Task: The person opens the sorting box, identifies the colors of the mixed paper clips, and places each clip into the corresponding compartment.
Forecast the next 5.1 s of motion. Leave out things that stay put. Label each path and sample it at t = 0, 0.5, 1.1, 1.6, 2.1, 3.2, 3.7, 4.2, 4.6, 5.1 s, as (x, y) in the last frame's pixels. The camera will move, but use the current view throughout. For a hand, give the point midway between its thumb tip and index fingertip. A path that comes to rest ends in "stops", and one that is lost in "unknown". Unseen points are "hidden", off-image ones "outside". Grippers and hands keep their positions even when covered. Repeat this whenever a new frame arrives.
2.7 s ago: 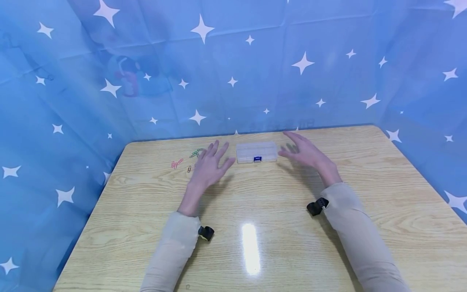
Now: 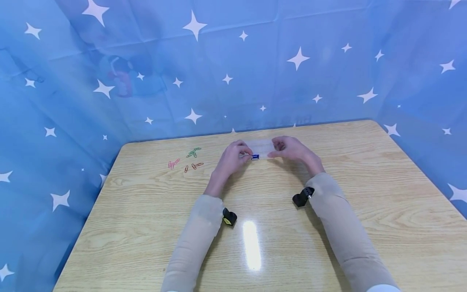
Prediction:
left hand: (257, 156) (259, 155) (260, 155) (260, 157) (260, 157) (259, 160) (256, 155) (249, 152) (246, 151) (244, 150)

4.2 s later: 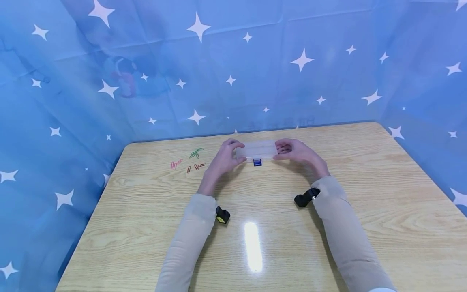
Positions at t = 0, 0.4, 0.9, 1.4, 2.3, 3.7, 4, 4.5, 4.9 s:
left hand: (251, 153) (248, 152) (247, 151) (247, 147) (244, 137) (243, 142) stops

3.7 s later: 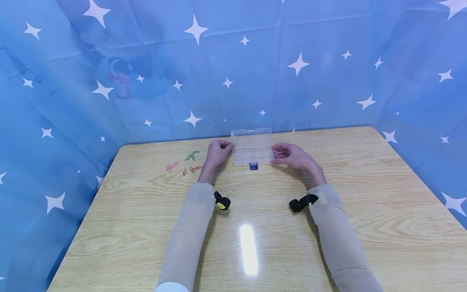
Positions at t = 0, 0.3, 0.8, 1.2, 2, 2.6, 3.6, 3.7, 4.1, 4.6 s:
left hand: (239, 144) (239, 147) (239, 148) (237, 147) (236, 147) (229, 148) (211, 154) (209, 155) (203, 160) (201, 166)

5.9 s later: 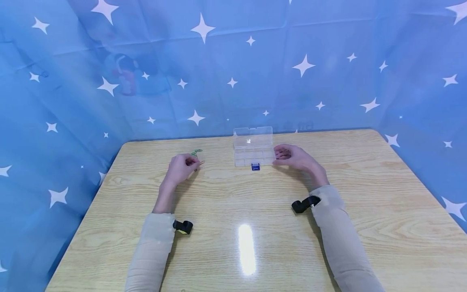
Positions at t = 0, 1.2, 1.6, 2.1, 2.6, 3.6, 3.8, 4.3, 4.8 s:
red paper clip: (201, 162) (222, 160) (230, 158) (238, 155) (239, 158) (240, 162) stops
left hand: (205, 163) (226, 161) (233, 160) (241, 157) (243, 156) (242, 158) (239, 158) (226, 158) (213, 160)

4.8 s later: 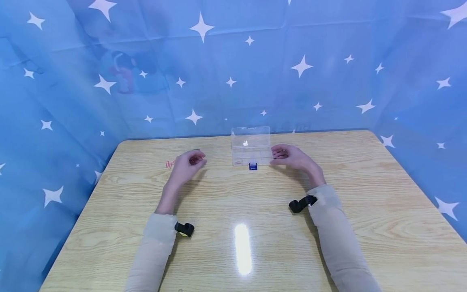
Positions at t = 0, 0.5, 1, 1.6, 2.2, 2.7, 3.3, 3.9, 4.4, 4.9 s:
red paper clip: hidden hidden (183, 169) (186, 169) (187, 166) (197, 162) (210, 158) (227, 155) (237, 154) (239, 159)
left hand: (211, 159) (198, 162) (189, 167) (188, 171) (189, 168) (201, 163) (214, 159) (230, 156) (239, 156) (243, 157)

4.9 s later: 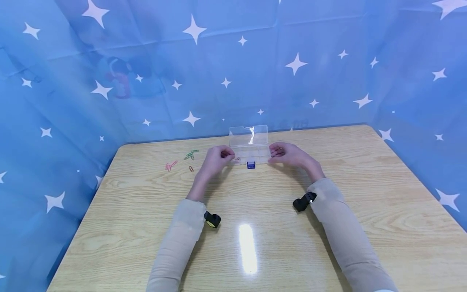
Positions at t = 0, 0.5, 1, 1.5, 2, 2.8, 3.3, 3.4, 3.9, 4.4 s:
left hand: (240, 156) (236, 156) (226, 159) (216, 160) (208, 163) (197, 166) stops

